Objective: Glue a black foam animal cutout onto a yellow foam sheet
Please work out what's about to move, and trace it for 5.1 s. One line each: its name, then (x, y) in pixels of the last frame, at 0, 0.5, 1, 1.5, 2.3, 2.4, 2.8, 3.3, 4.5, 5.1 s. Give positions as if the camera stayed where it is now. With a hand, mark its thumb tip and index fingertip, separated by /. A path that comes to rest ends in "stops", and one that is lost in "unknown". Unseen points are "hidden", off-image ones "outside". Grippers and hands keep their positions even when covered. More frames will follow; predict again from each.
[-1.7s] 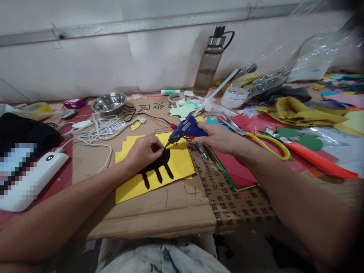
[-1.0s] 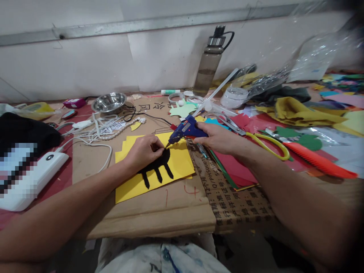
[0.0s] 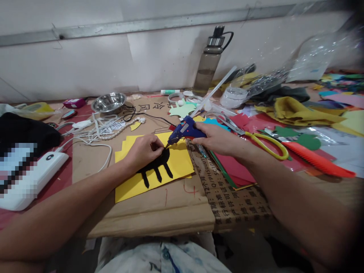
blue hot glue gun: (185, 127) (188, 125) (194, 120) (200, 112) (202, 111) (201, 113) (203, 116) (214, 103) (171, 128) (170, 132)
black foam animal cutout: (156, 163) (156, 163) (157, 162) (158, 163) (154, 166) (154, 167) (150, 167) (135, 177) stops
left hand: (159, 149)/(161, 150) (160, 148)/(161, 149) (160, 150)/(167, 149) (159, 152)/(167, 147) (154, 161)/(164, 151) (155, 166)/(165, 154) (155, 167)/(167, 157) (141, 155)/(144, 151) (131, 166)/(137, 159) (130, 167)/(133, 165)
right hand: (191, 140)/(187, 132) (194, 138)/(190, 130) (195, 134)/(193, 127) (197, 128)/(201, 123) (195, 127)/(204, 122) (195, 126)/(202, 123) (199, 122)/(201, 123) (203, 117)/(208, 113) (171, 146)/(175, 134) (170, 150)/(173, 137)

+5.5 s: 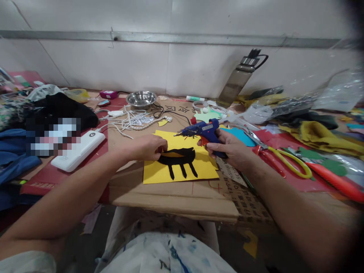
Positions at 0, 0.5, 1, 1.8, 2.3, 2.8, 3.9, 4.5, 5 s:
blue hot glue gun: (206, 130) (213, 131) (232, 131) (247, 129) (222, 152) (213, 152) (210, 150) (207, 148) (210, 149)
left hand: (157, 154)/(163, 154) (174, 146)/(175, 144) (182, 150)/(182, 146) (191, 144)/(189, 149) (192, 142)/(186, 146) stops
right hand: (203, 145)/(205, 136) (210, 146)/(213, 138) (227, 145)/(226, 133) (239, 144)/(243, 136) (226, 162)/(228, 161) (223, 162)/(226, 164) (219, 159)/(216, 162) (217, 157)/(207, 148) (219, 157)/(212, 147)

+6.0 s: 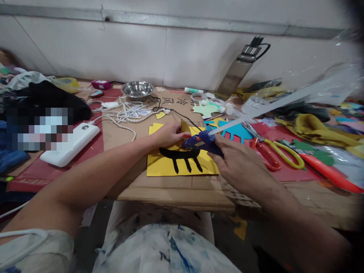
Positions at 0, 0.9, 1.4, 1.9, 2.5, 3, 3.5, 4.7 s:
right hand: (212, 148)/(204, 146) (212, 146)/(208, 143) (211, 146)/(209, 145) (211, 146)/(209, 145) (209, 146)/(206, 142) stops

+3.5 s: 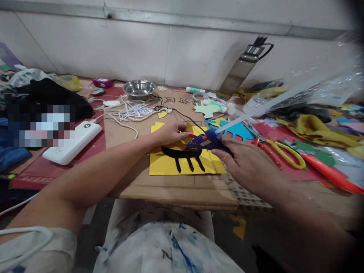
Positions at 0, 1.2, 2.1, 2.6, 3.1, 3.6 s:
blue hot glue gun: (207, 140) (210, 141) (206, 140) (219, 138) (235, 129) (236, 125)
left hand: (195, 136)/(187, 139) (195, 137)/(186, 139) (195, 138)/(184, 138) (194, 138)/(189, 140) (187, 145)/(187, 143) (180, 150)/(182, 149)
right hand: (213, 148)/(209, 141) (216, 148)/(210, 141) (212, 147)/(210, 148) (223, 145)/(222, 155) (234, 131)/(234, 136) (241, 123)/(233, 126)

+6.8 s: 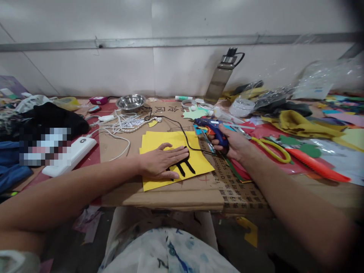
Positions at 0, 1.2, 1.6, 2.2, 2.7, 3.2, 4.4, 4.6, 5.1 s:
blue hot glue gun: (214, 129) (203, 102) (201, 107) (220, 100) (206, 110) (193, 124) (190, 128) (190, 127) (201, 117)
black foam animal cutout: (178, 159) (170, 154) (170, 154) (170, 154) (171, 155) (170, 156) (170, 153) (170, 153) (175, 145)
yellow foam sheet: (175, 163) (171, 160) (171, 160) (171, 160) (172, 161) (172, 161) (171, 159) (171, 159) (175, 152)
left hand: (181, 176)/(193, 156) (177, 117)/(177, 120) (185, 128)/(183, 129) (169, 144)/(168, 145) (163, 158)/(166, 157) (152, 159)/(158, 158) (159, 153)/(164, 147) (163, 148)/(162, 147) (169, 140)/(167, 138)
right hand: (218, 126)/(213, 131) (195, 116)/(200, 111) (191, 123)/(197, 114) (207, 116)/(214, 108) (200, 126)/(204, 120) (193, 139)/(194, 131) (187, 140)/(189, 135) (188, 139)/(191, 134) (196, 131)/(199, 123)

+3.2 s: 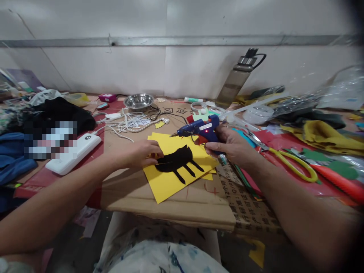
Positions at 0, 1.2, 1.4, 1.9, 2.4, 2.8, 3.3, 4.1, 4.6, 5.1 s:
blue hot glue gun: (204, 127) (200, 131) (200, 130) (214, 121) (205, 130) (206, 139) (216, 127) (214, 122) (189, 140) (187, 140)
black foam animal cutout: (175, 160) (176, 158) (176, 157) (182, 149) (180, 151) (181, 154) (169, 145) (173, 143) (176, 143) (176, 145)
yellow foam sheet: (177, 166) (177, 164) (177, 164) (181, 157) (179, 158) (178, 160) (170, 153) (175, 150) (175, 153) (176, 154)
left hand: (156, 161)/(162, 161) (164, 156)/(170, 150) (169, 151)/(168, 150) (175, 143)/(174, 141) (171, 148)/(173, 146) (177, 142)/(178, 141) (165, 138)/(166, 138) (166, 137)/(165, 137) (166, 133)/(163, 135) (166, 133)/(164, 135)
right hand: (203, 144)/(204, 135) (196, 144)/(198, 139) (197, 144)/(200, 138) (207, 135)/(210, 127) (204, 142)/(203, 135) (206, 148)/(212, 147) (213, 139)/(210, 126) (209, 134)/(212, 126) (189, 149)/(189, 145) (188, 149)/(186, 143)

